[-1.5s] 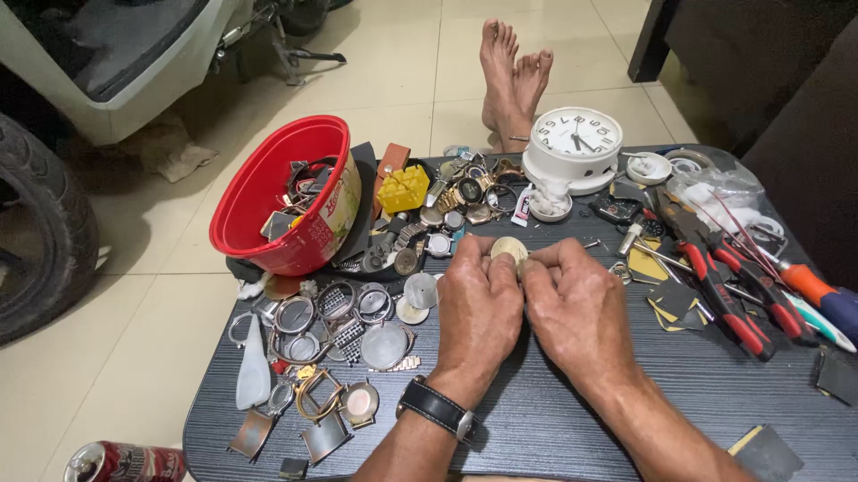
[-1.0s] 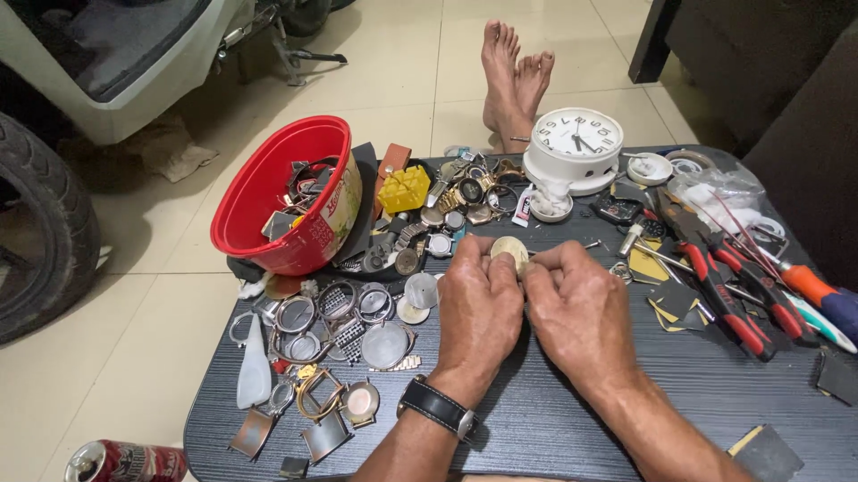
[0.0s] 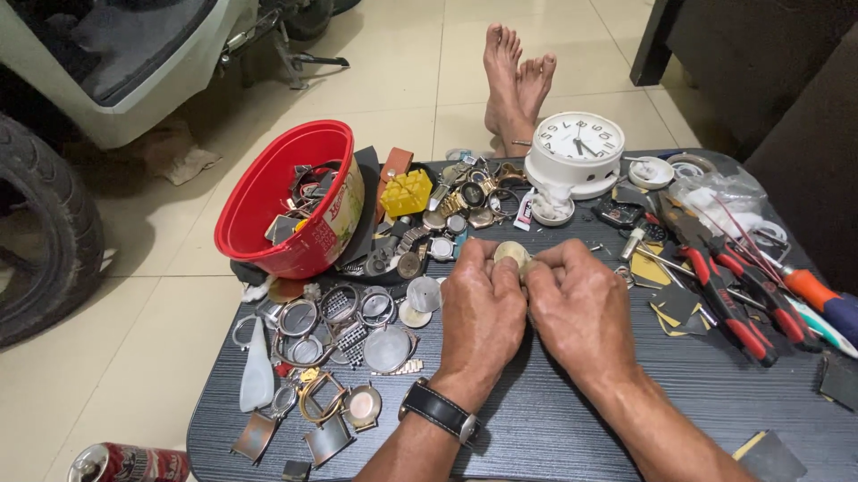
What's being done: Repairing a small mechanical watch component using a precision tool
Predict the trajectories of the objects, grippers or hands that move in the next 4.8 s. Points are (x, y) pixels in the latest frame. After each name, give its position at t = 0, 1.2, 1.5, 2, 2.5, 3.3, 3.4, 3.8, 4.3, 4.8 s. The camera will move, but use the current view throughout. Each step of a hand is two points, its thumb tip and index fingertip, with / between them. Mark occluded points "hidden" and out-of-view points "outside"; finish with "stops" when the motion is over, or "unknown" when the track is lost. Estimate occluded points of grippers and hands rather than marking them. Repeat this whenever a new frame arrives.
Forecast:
right hand: (542, 269)/(535, 269) (540, 271)/(533, 272) (540, 271)/(534, 269) (538, 265)/(534, 265) (542, 274)/(536, 271) (544, 274)/(535, 275) (536, 279)/(530, 280) (544, 270)/(537, 269) (538, 272)/(531, 271) (530, 284)/(522, 279)

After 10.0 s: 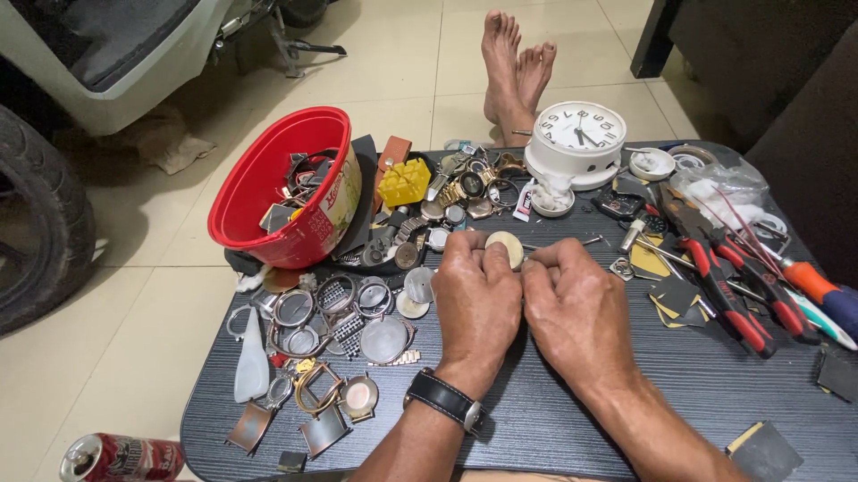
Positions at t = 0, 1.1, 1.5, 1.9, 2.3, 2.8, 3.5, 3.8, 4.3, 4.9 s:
small gray sandpaper scrap: hidden hidden hidden hidden hidden (530, 235) (520, 269) (520, 272) (521, 268) (520, 265)
left hand: (494, 250)/(494, 240) (495, 250)/(496, 242) (496, 252)/(497, 242) (490, 241)/(484, 227) (491, 242)/(491, 237) (506, 245)/(516, 249) (495, 246)/(504, 235) (492, 249)/(499, 238) stops
right hand: (536, 272)/(529, 270) (532, 272)/(527, 268) (532, 262)/(527, 258) (531, 266)/(525, 261) (526, 271)/(520, 264) (532, 253)/(529, 250) (529, 277)/(528, 284) (526, 280)/(526, 285) (530, 276)/(530, 282) (528, 273)/(529, 278)

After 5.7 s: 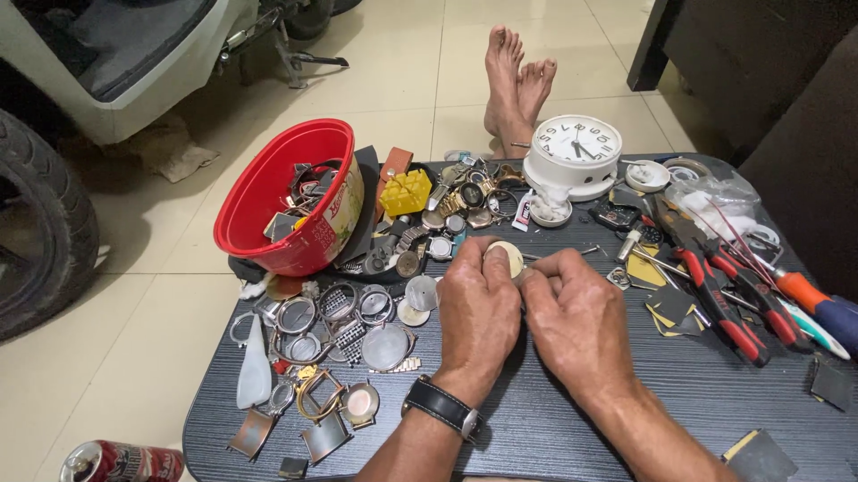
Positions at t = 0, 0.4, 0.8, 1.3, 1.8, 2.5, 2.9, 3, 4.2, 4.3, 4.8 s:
round brass watch dial: (504, 258) (503, 256) (515, 256) (525, 258) (526, 247) (544, 259) (568, 253) (565, 255) (500, 260) (502, 258) (480, 274)
left hand: (496, 256)/(503, 248) (494, 254)/(501, 245) (497, 244)/(506, 245) (531, 267)/(528, 270) (513, 254)/(527, 264) (529, 261)/(533, 279) (512, 270)/(522, 253) (513, 271)/(523, 255) (497, 276)/(495, 242) (497, 276)/(494, 238) (478, 288)/(473, 261)
right hand: (532, 280)/(534, 287) (528, 285)/(529, 291) (542, 270)/(534, 251) (546, 247)/(541, 268) (533, 258)/(528, 240) (546, 267)/(548, 254) (583, 252)/(583, 232) (579, 253)/(581, 234) (531, 296)/(529, 278) (529, 292)/(518, 279) (502, 300)/(497, 285)

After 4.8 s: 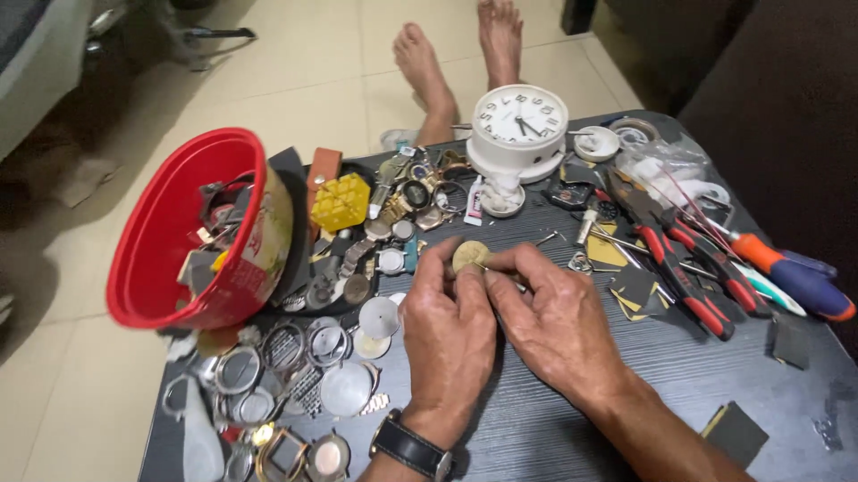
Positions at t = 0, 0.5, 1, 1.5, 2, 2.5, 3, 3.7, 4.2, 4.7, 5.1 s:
round brass watch dial: (471, 258) (492, 250) (502, 246) (511, 253) (504, 253) (505, 253) (503, 261) (490, 257) (466, 251) (448, 249) (466, 249)
left hand: (469, 273)/(464, 246) (489, 263)/(486, 242) (496, 259)/(499, 235) (499, 258)/(505, 236) (493, 255)/(498, 234) (491, 258)/(495, 237) (501, 255)/(501, 244) (480, 247)/(490, 227) (458, 246)/(464, 223) (440, 247)/(446, 224) (455, 244)/(459, 222)
right hand: (493, 285)/(489, 270) (511, 273)/(519, 273) (524, 267)/(525, 261) (526, 271)/(525, 268) (536, 275)/(536, 274) (537, 273)/(536, 270) (537, 273)/(535, 271) (557, 267)/(543, 246) (521, 285)/(509, 245) (494, 287)/(467, 244) (503, 271)/(490, 264)

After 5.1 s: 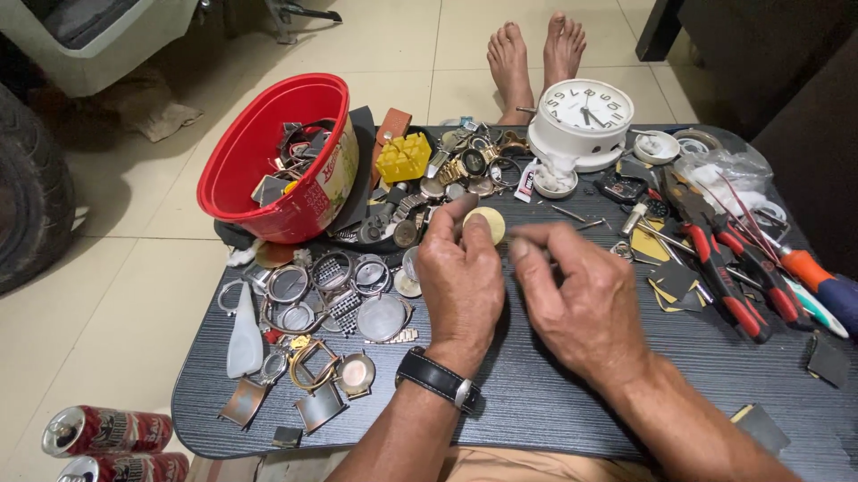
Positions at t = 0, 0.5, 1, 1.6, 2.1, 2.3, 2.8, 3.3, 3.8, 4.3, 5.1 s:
round brass watch dial: (485, 225) (492, 225) (523, 224) (599, 206) stops
thin precision screwdriver: (590, 225) (590, 225) (590, 225) (590, 225) (590, 225) (590, 225) (569, 220) (541, 205) (569, 195) (600, 183) (605, 179)
left hand: (472, 220)/(475, 198) (482, 220)/(483, 198) (509, 217)/(509, 207) (482, 222)/(479, 207) (522, 229)/(520, 225) (552, 233)/(546, 221) (539, 226)/(528, 219) (520, 209)/(508, 211) (541, 214)/(536, 222) (525, 213)/(521, 224) (525, 210)/(520, 209)
right hand: (522, 248)/(508, 241) (518, 249)/(515, 243) (536, 239)/(538, 223) (648, 192)/(654, 164) (637, 235)/(641, 200) (649, 238)/(658, 212) (657, 247)/(671, 221) (590, 222)/(597, 201) (566, 209)/(559, 183) (608, 203)/(634, 163) (617, 191)/(636, 214)

